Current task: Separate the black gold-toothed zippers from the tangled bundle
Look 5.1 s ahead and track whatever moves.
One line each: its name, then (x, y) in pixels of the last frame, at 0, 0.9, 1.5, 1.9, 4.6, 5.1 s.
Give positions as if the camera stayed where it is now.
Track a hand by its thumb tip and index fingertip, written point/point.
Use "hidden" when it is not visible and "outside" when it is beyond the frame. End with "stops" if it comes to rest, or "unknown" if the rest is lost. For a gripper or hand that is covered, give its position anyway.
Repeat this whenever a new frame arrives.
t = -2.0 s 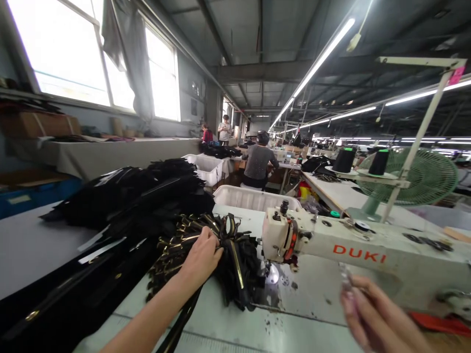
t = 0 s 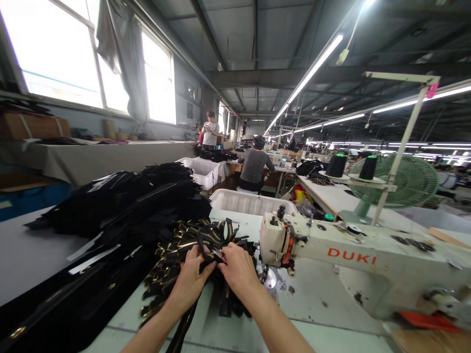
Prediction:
small metal thread snips: (219, 256) (224, 260) (224, 241) (227, 241) (234, 304) (464, 257)
black fabric tie strip: (187, 318) (209, 258) (210, 261) (207, 258) hidden hidden
right hand: (224, 267)/(219, 266) (224, 263)/(213, 254) (212, 241)/(218, 242) (218, 249)/(220, 235) (229, 307)/(233, 286) (468, 257)/(450, 260)

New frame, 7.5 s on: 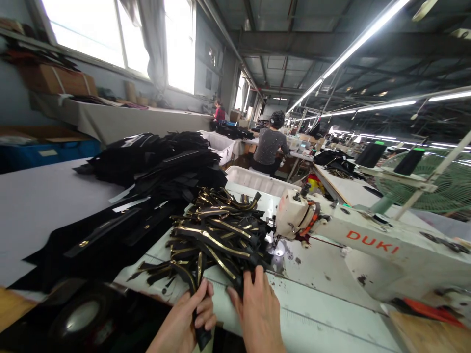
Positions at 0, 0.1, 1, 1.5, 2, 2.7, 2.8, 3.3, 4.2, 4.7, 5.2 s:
bunch of black gold-toothed zippers: (190, 284) (193, 284) (195, 280) (198, 279) (193, 276) (189, 279) (189, 278) (185, 271) (188, 277) (183, 274) (182, 279)
left hand: (210, 282)/(213, 293) (212, 285)/(216, 294) (223, 277)/(222, 290) (222, 280)/(220, 295) (214, 277)/(215, 284) (220, 289)/(213, 291) (220, 288)/(215, 289) (213, 273)/(218, 287) (219, 280)/(209, 303) (213, 271)/(210, 288) (215, 282)/(209, 300)
right hand: (241, 289)/(244, 276) (248, 289)/(242, 281) (235, 285)/(235, 274) (240, 284)/(241, 277) (247, 278)/(233, 271) (241, 301)/(236, 290) (248, 299)/(235, 287) (242, 262)/(232, 251) (226, 299)/(216, 295) (256, 241)/(248, 241) (230, 272)/(223, 286)

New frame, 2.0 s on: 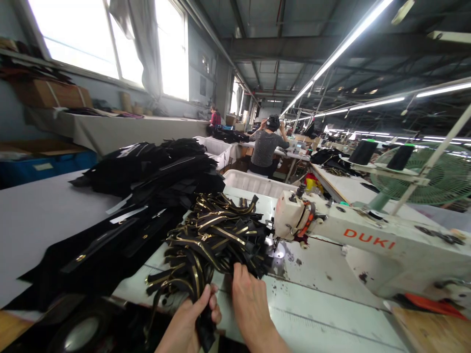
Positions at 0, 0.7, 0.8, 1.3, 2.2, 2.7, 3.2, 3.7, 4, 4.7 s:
bunch of black gold-toothed zippers: (194, 282) (190, 286) (190, 285) (185, 278) (189, 284) (183, 282) (183, 287) (178, 283) (178, 283) (183, 285)
left hand: (215, 282)/(217, 290) (221, 295)/(215, 297) (221, 293)/(216, 295) (214, 278)/(220, 292) (220, 285)/(211, 310) (213, 277)/(211, 294) (217, 287)/(211, 306) (207, 277)/(206, 295) (213, 275)/(213, 289) (219, 282)/(217, 277)
right hand: (249, 282)/(234, 275) (244, 306)/(239, 295) (251, 304)/(237, 292) (243, 266)/(232, 255) (228, 305)/(217, 301) (256, 244)/(248, 244) (231, 277)/(224, 292) (238, 240)/(235, 237) (238, 267)/(226, 266) (251, 242)/(248, 247)

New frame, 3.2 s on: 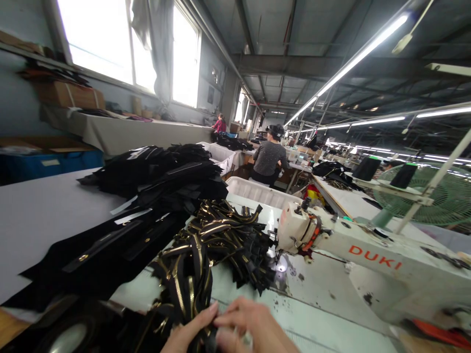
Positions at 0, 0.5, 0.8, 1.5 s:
left hand: (219, 299)/(213, 319) (211, 287)/(208, 307) (218, 285)/(216, 301) (221, 293)/(219, 288)
right hand: (234, 289)/(227, 304) (241, 250)/(239, 247) (241, 278)/(229, 277) (254, 253)/(251, 259)

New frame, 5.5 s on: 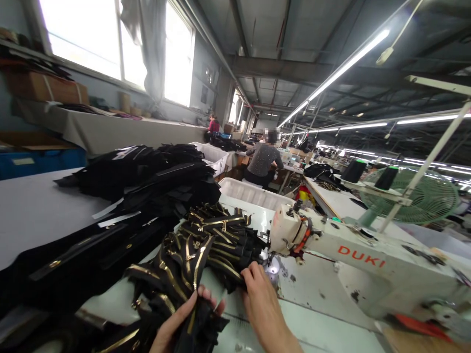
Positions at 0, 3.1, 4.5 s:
left hand: (204, 296)/(202, 290) (211, 293)/(205, 304) (209, 297)/(211, 293)
right hand: (252, 290)/(240, 280) (239, 265)/(235, 263) (219, 312)/(218, 297)

